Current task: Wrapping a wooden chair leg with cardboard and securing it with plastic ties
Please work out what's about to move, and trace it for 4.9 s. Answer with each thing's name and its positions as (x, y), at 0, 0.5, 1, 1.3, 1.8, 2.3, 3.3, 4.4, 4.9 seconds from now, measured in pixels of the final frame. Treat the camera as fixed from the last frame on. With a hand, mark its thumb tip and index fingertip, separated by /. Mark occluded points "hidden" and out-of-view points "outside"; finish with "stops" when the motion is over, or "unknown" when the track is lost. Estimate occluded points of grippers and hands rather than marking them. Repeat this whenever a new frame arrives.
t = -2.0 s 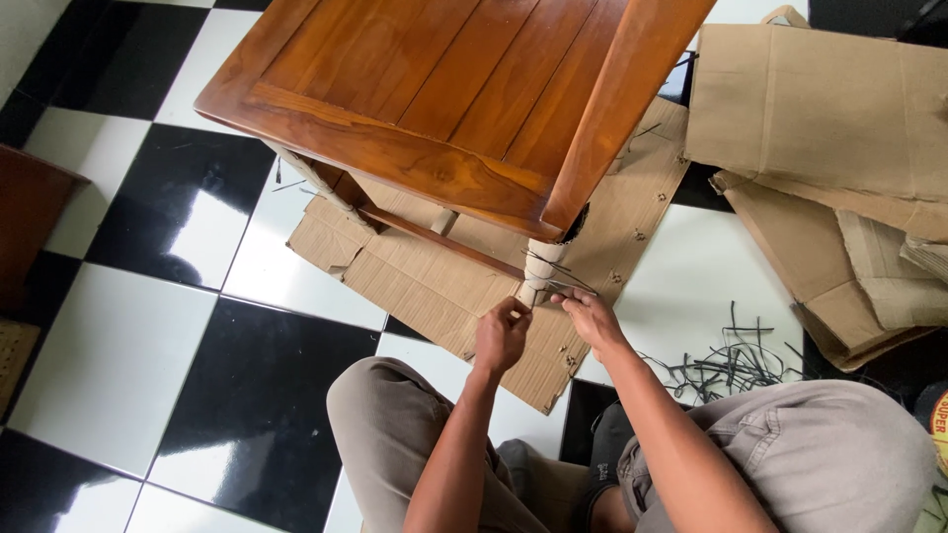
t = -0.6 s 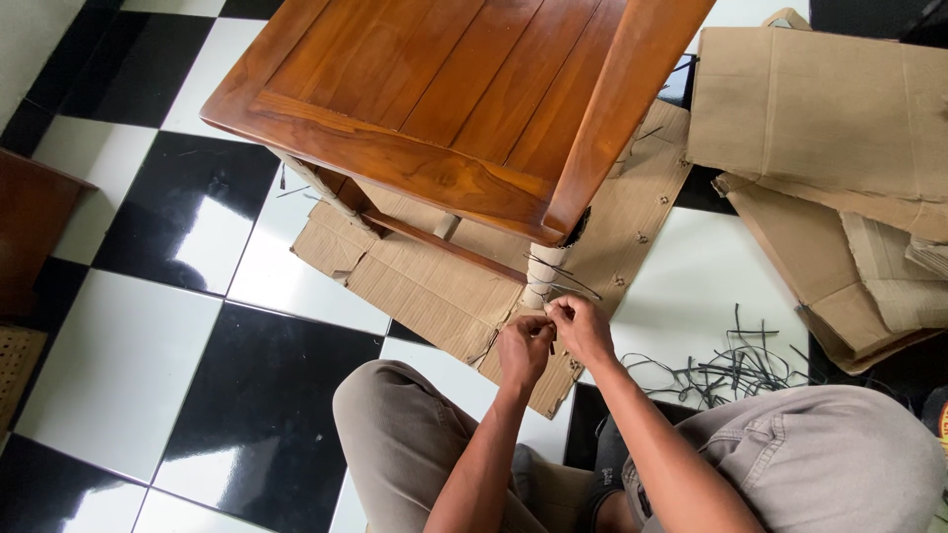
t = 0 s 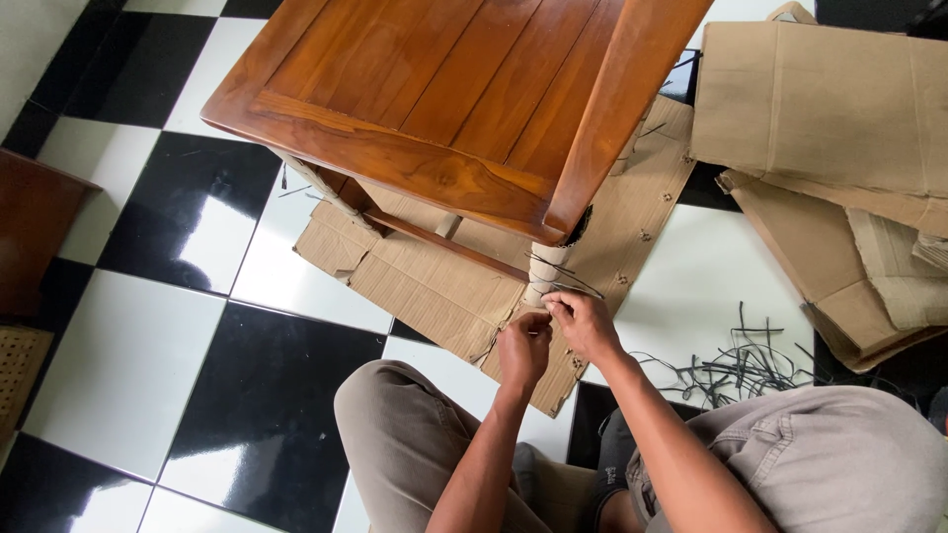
black plastic tie: hidden hidden hidden hidden hidden hidden hidden (629, 363) (679, 391)
left hand: (549, 332)/(549, 319) (531, 313)/(533, 306) (535, 310)/(534, 313) (533, 311)/(536, 313) (532, 306)/(534, 313) (533, 312)/(530, 307) (520, 302)/(522, 301) (619, 351)/(617, 349) (673, 378)/(670, 375)
right hand: (551, 304)/(544, 302) (545, 310)/(542, 306) (545, 315)/(542, 312) (545, 314)/(544, 311) (547, 312)/(539, 305) (544, 312)/(538, 306) (558, 308)/(554, 308) (639, 369)/(639, 371) (693, 404)/(686, 408)

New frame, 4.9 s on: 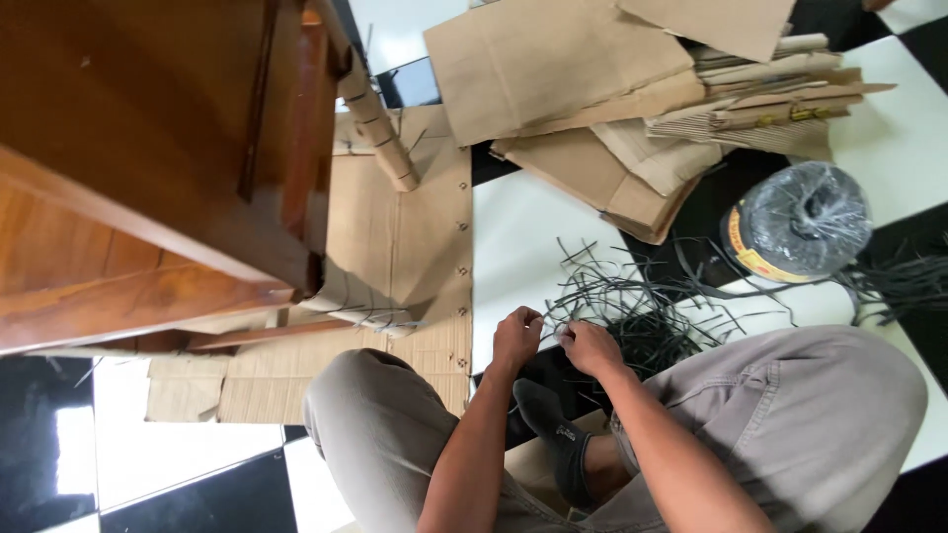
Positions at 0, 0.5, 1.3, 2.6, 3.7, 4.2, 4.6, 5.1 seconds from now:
black plastic tie: (551, 330) (519, 358) (511, 333) (371, 426) (390, 332) (385, 305) (386, 290) (379, 293)
left hand: (539, 323)/(539, 321) (526, 328)/(525, 326) (500, 319)/(501, 317) (343, 432)/(360, 424) (332, 345)/(339, 339) (370, 319)/(361, 299) (381, 311)/(380, 290) (378, 321)/(377, 296)
right hand: (565, 335)/(565, 340) (607, 327)/(615, 312) (514, 337)/(512, 337) (391, 422)/(398, 420) (451, 305)/(452, 312) (402, 275)/(404, 264) (401, 275)/(400, 274) (392, 270)/(391, 272)

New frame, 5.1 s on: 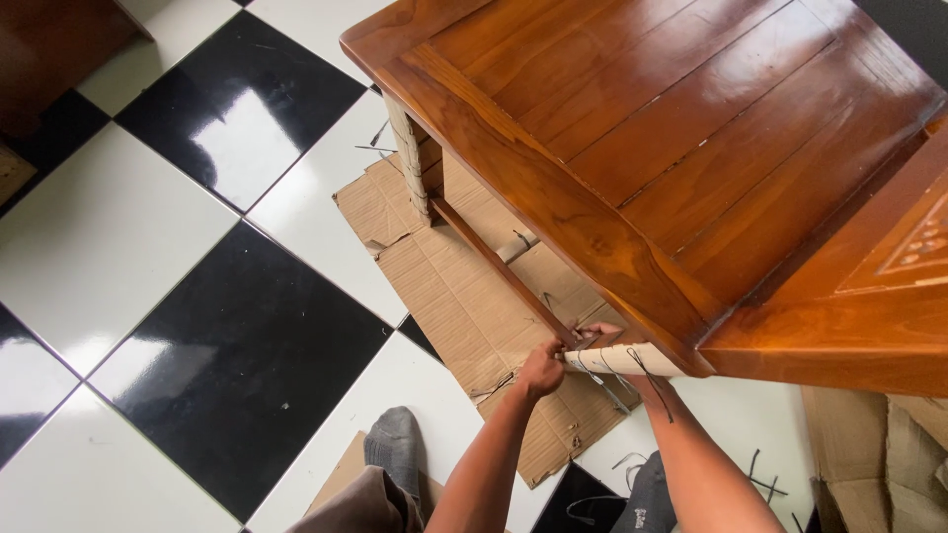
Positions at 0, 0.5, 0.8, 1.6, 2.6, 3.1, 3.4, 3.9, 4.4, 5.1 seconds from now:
black plastic tie: (572, 341) (570, 345) (556, 361) (574, 387) (575, 391) (574, 393) (576, 389) stops
left hand: (558, 368)/(576, 349) (552, 359)/(556, 350) (547, 371)/(546, 371) (575, 388)/(572, 389) (573, 407)/(575, 408) (567, 408)/(566, 392) (568, 399)/(569, 397) (567, 376)/(577, 379) (571, 386)/(578, 384) (571, 394)/(570, 388)
right hand: (597, 334)/(588, 329) (601, 341)/(594, 333) (595, 353)/(608, 358) (574, 412)/(571, 412) (580, 394)/(576, 387) (590, 402)/(579, 390) (584, 403)/(576, 394) (582, 398)/(581, 396) (575, 393)/(575, 388) (596, 393)/(591, 389)

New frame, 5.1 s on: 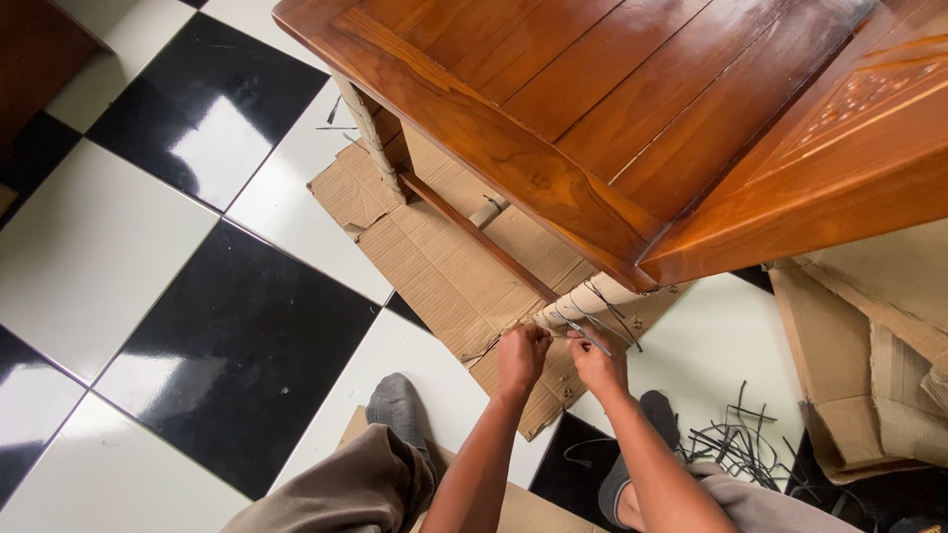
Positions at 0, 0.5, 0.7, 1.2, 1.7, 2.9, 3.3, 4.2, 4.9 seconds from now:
right hand: (574, 340)/(570, 337) (581, 331)/(590, 335) (584, 332)/(591, 335) (564, 357)/(560, 357) (569, 353)/(564, 347) (565, 346)/(559, 339) (566, 342)/(564, 338) (563, 340)/(569, 343) (564, 344)/(557, 337)

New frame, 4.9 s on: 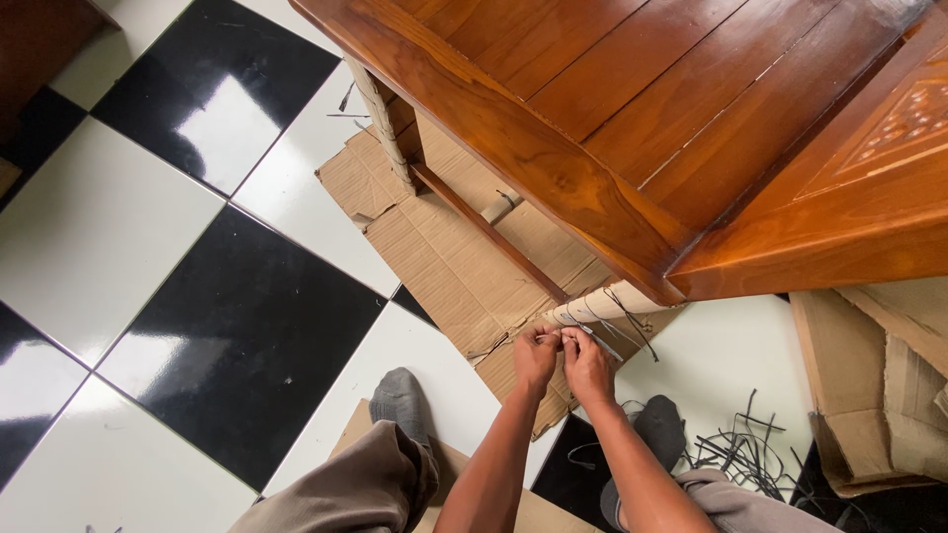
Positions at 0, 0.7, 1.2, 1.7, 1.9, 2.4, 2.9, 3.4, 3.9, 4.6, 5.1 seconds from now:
varnished wooden chair: (644, 121) (644, 121) (644, 121) (644, 121) (644, 121) (644, 121) (644, 121) (671, 6) outside outside (597, 19)
flattened cardboard mat with staples: (495, 264) (495, 264) (495, 264) (495, 264) (495, 264) (495, 264) (495, 264) (528, 246) (537, 201) (521, 230) (534, 255)
left hand: (557, 333)/(560, 333) (546, 330)/(551, 335) (541, 324)/(544, 328) (539, 323)/(543, 327) (535, 326)/(538, 327) (524, 322)/(526, 318) (482, 134)/(469, 146) (477, 28)/(455, 68) outside/(479, 6) (504, 97)/(465, 133) (535, 143)/(481, 163)
right hand: (568, 342)/(561, 335) (569, 343)/(570, 344) (577, 342)/(580, 346) (569, 356)/(574, 358) (566, 370)/(570, 371) (603, 374)/(603, 376) (726, 262)/(836, 198) (680, 188)/(737, 149) (712, 110)/(739, 59) (757, 89)/(781, 43) (759, 98)/(788, 62)

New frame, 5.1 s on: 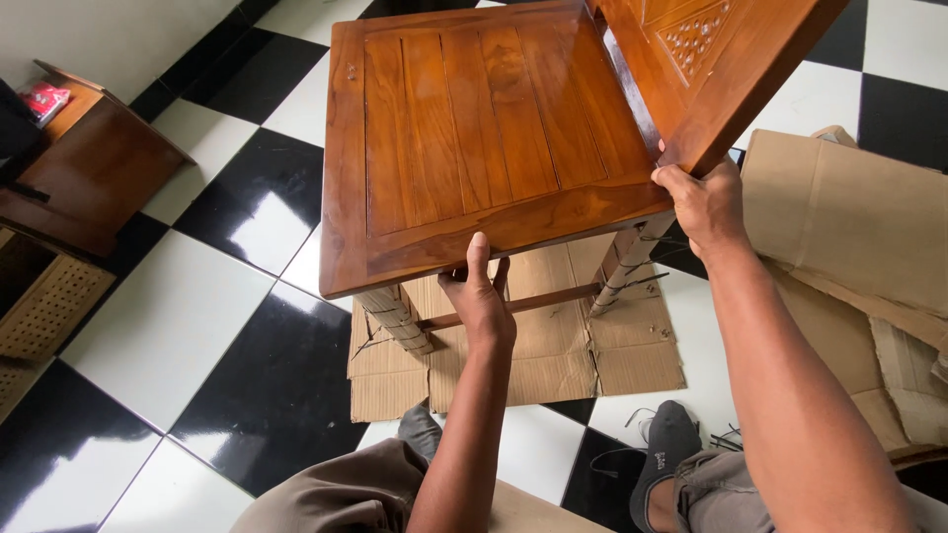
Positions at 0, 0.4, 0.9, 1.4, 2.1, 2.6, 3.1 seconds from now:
left hand: (484, 233)/(455, 250) (487, 244)/(460, 253) (615, 363)/(607, 358) (661, 429)/(656, 421) (718, 488)/(708, 477) (748, 477)/(746, 450) (750, 478)/(758, 437)
right hand: (654, 175)/(669, 148) (668, 190)/(689, 166) (679, 331)/(678, 314) (682, 413)/(673, 399) (782, 509)/(779, 496) (931, 518)/(933, 506) outside

